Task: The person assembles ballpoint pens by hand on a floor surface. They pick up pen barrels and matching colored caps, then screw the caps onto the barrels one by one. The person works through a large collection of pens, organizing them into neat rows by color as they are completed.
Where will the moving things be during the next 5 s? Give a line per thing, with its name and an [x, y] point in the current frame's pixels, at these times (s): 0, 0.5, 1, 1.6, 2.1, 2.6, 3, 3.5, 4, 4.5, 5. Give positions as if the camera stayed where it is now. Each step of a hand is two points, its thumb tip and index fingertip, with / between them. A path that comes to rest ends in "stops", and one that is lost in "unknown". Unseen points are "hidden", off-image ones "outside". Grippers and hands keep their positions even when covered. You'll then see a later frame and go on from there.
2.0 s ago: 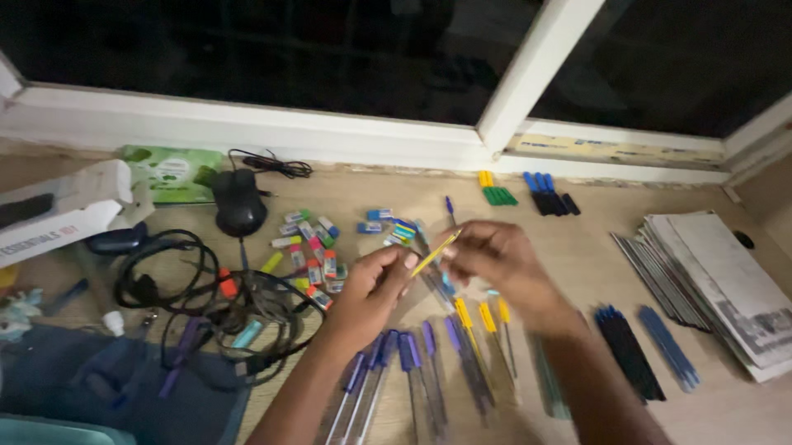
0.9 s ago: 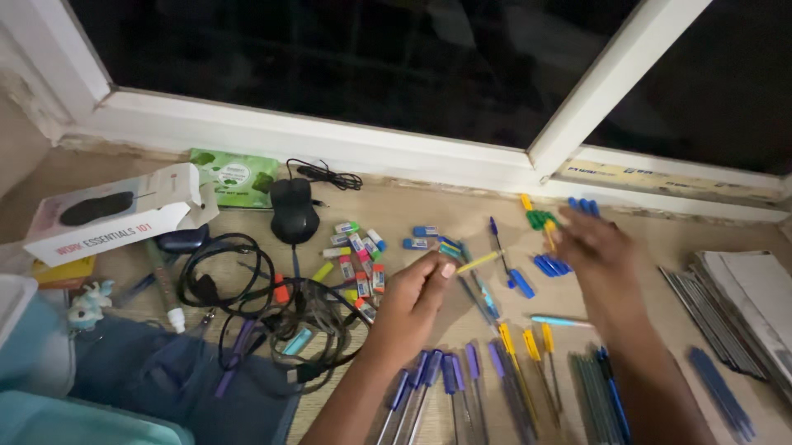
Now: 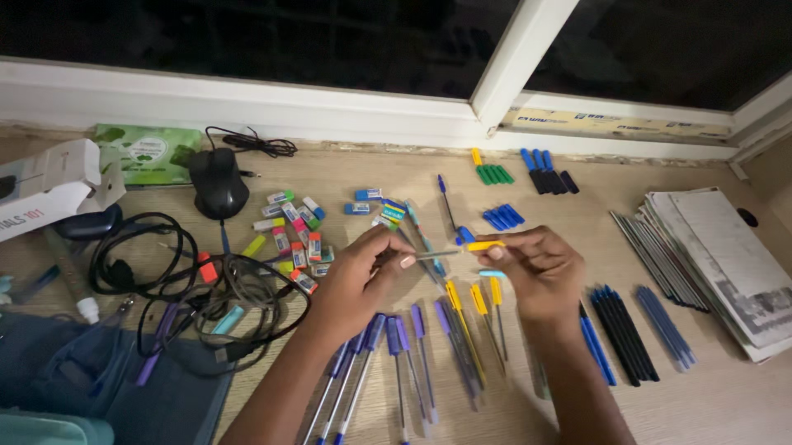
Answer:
yellow pen barrel: [427, 256] [428, 259] [521, 296] [512, 350] stops
yellow pen cap: [484, 246] [462, 256] [526, 247] [504, 310] stops
green pen barrel: hidden hidden hidden hidden hidden [439, 257] [418, 236] [411, 245] [425, 264] [438, 275] [529, 352]
green pen cap: [505, 174] [505, 174] [505, 174] [505, 174] [505, 174] [505, 174] [505, 174] [507, 168] [468, 252] [471, 250] [526, 312]
left hand: [410, 259]/[407, 257] [412, 261]/[406, 261] [403, 258]/[413, 253] [404, 253]/[409, 246] [406, 254]/[410, 250] [426, 275]/[425, 268] [406, 254]/[414, 250] [409, 259]/[408, 252] [419, 279]/[420, 263] [424, 279]/[427, 288] [414, 270]/[429, 259]
right hand: [492, 250]/[498, 245] [477, 258]/[483, 253] [531, 239]/[522, 231] [529, 308]/[549, 320] [516, 332]/[535, 341] [441, 274]/[437, 268] [512, 170]/[509, 161] [521, 176]/[521, 166] [484, 261]/[484, 246] [490, 252]/[489, 234] [542, 297]/[532, 291]

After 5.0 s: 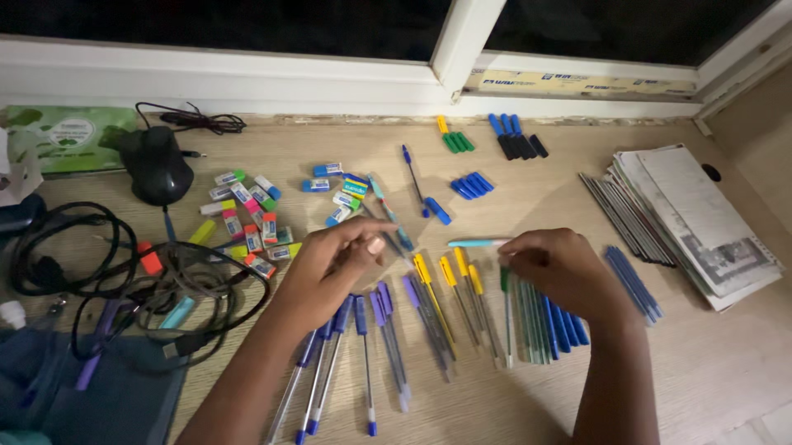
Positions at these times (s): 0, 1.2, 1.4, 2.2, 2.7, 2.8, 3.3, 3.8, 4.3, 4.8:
green pen barrel: hidden [401, 230] [380, 204] [384, 225] [392, 236] [391, 239] [412, 238] [516, 327] stops
green pen cap: [467, 142] [467, 142] [467, 142] [450, 186] [439, 221] [435, 223] [454, 211] [513, 287] stops
left hand: [377, 243]/[393, 231] [393, 249]/[397, 255] [370, 233]/[379, 229] [379, 244]/[380, 233] [385, 252]/[382, 238] [386, 254]/[385, 239] [387, 265]/[397, 250] [382, 250]/[386, 241] [381, 249]/[382, 238] [395, 255]/[390, 216]
right hand: [511, 262]/[502, 256] [411, 245]/[409, 241] [485, 152]/[478, 146] [463, 203]/[464, 185] [453, 227]/[455, 214] [448, 230]/[451, 217] [471, 215]/[469, 201] [524, 271]/[521, 262] [526, 293]/[542, 300] [514, 245]/[509, 226]

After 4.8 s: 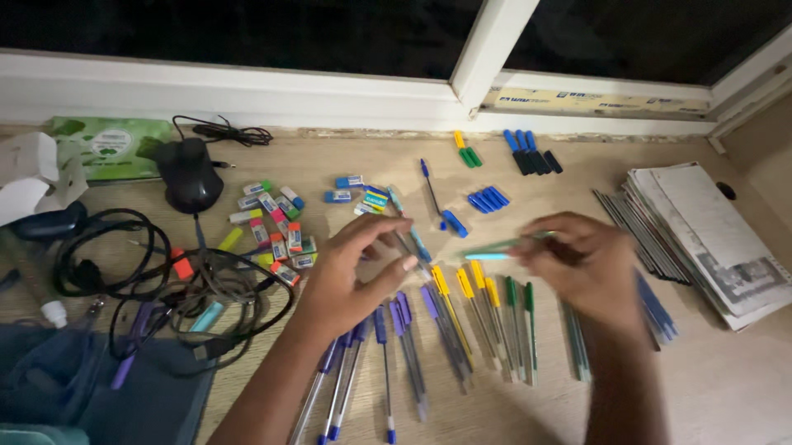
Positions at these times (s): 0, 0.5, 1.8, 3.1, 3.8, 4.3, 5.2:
green pen barrel: [514, 241] [404, 231] [405, 250] [534, 337] stops
green pen cap: [474, 157] [474, 157] [433, 242] [534, 296] stops
green pen barrel: hidden hidden hidden hidden [448, 248] [387, 217] [403, 241]
green pen cap: [467, 158] [467, 158] [467, 158] [467, 158] [467, 158] [467, 158] [452, 220]
left hand: [414, 261]/[410, 223] [398, 248]/[383, 249] [399, 259]/[398, 247] [379, 260]/[400, 230] [406, 273]/[408, 228] [385, 237]/[383, 218] [395, 255]/[385, 243]
right hand: [529, 255]/[524, 235] [495, 142]/[497, 145] [453, 247]/[451, 233] [566, 318]/[574, 315] [464, 253]/[463, 243] [471, 148]/[478, 151] [464, 224]/[464, 210]

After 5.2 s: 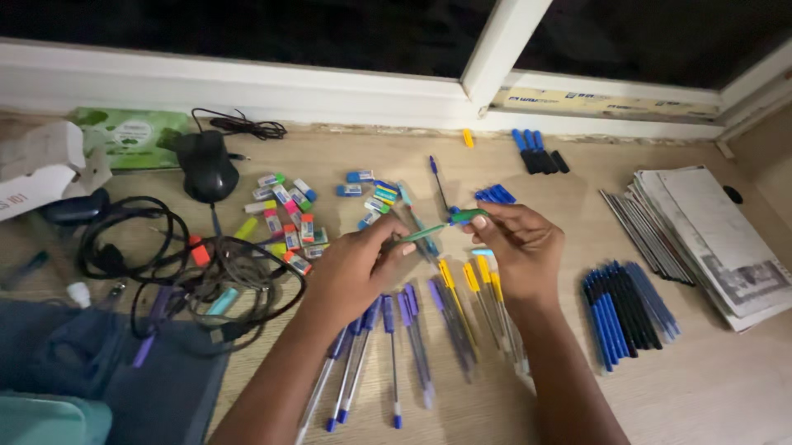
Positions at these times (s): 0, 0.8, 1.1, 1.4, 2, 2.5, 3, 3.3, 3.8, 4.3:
green pen barrel: [421, 234] [420, 245] [555, 257] [575, 337] [561, 336] stops
green pen cap: [467, 216] [442, 235] [549, 214] [571, 302] [558, 297] stops
green pen barrel: hidden [601, 333] hidden hidden hidden [562, 260] [403, 211] [403, 208] [350, 201] [383, 219]
left hand: [411, 248]/[401, 237] [414, 251]/[404, 247] [404, 246]/[419, 234] [407, 250]/[420, 232] [406, 252]/[417, 233] [410, 255]/[415, 234] [399, 231]/[391, 220] [396, 229]/[389, 226] [360, 211]/[372, 200] [389, 218]/[389, 215]
right hand: [478, 221]/[478, 208] [453, 237]/[450, 221] [554, 205]/[547, 197] [572, 294]/[566, 287] [594, 330]/[597, 327] [549, 279]/[556, 278] [513, 207]/[507, 197] [555, 226]/[556, 237] [438, 251]/[443, 253] [424, 256]/[426, 241]

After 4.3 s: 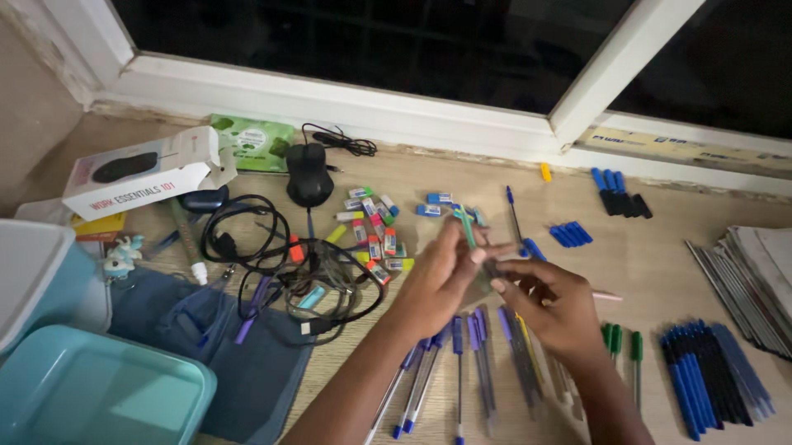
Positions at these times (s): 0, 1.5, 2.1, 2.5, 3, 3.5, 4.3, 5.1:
green pen barrel: [474, 245] hidden hidden hidden hidden hidden [734, 426] [734, 426]
blue pen barrel: hidden [687, 341] [649, 352] [615, 295] [609, 305] [596, 304] [706, 430] [668, 420]
blue pen cap: [535, 251] [535, 251] [535, 251] [578, 263] [647, 283] [608, 290] hidden [657, 366]
left hand: [479, 244]/[477, 242] [527, 288]/[535, 274] [641, 347]/[629, 329] [599, 304]/[592, 290] [609, 310]/[596, 298] [607, 308]/[599, 295] [633, 315]/[626, 293] [639, 318]/[629, 297]
right hand: [502, 286]/[504, 272] [665, 369]/[671, 362] [584, 252]/[586, 242] [596, 272]/[598, 258] [650, 289]/[647, 268] [617, 297]/[609, 275] [690, 359]/[679, 342] [697, 369]/[713, 370]

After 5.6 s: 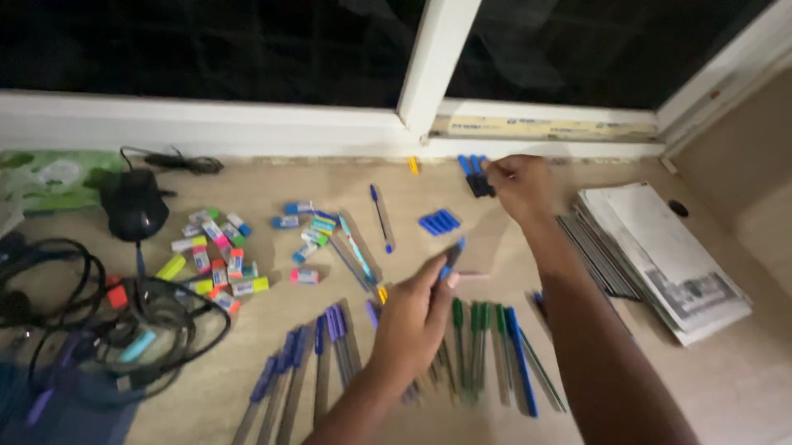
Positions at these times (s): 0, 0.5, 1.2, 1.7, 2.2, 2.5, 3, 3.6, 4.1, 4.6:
blue pen barrel: [452, 260] [431, 250] [454, 281] [451, 289] [556, 357] [541, 357] stops
blue pen cap: [484, 163] [487, 194] [492, 252] [475, 263] [540, 321] [520, 316] [520, 316] [520, 316] [520, 316] hidden
blue pen barrel: hidden hidden hidden hidden hidden hidden [477, 268] [450, 255] [452, 263] [463, 272]
blue pen cap: [465, 164] [465, 164] [465, 164] [465, 164] [465, 164] [465, 164] [465, 164] [492, 201] [511, 228] [501, 250]
left hand: [453, 277]/[453, 249] [436, 268]/[439, 244] [458, 287]/[456, 269] [460, 286]/[447, 237] [465, 290]/[450, 245] [464, 288]/[451, 249] [474, 295]/[463, 249] [444, 274]/[443, 249] [450, 274]/[443, 262] [452, 285]/[453, 269]
right hand: [482, 163]/[488, 170] [450, 158]/[464, 156] [507, 257]/[506, 241] [492, 259]/[489, 243] [532, 306]/[529, 292] [551, 314]/[557, 305] [488, 279]/[488, 265] [479, 163]/[489, 154] [522, 234]/[527, 209] [512, 254]/[514, 239]

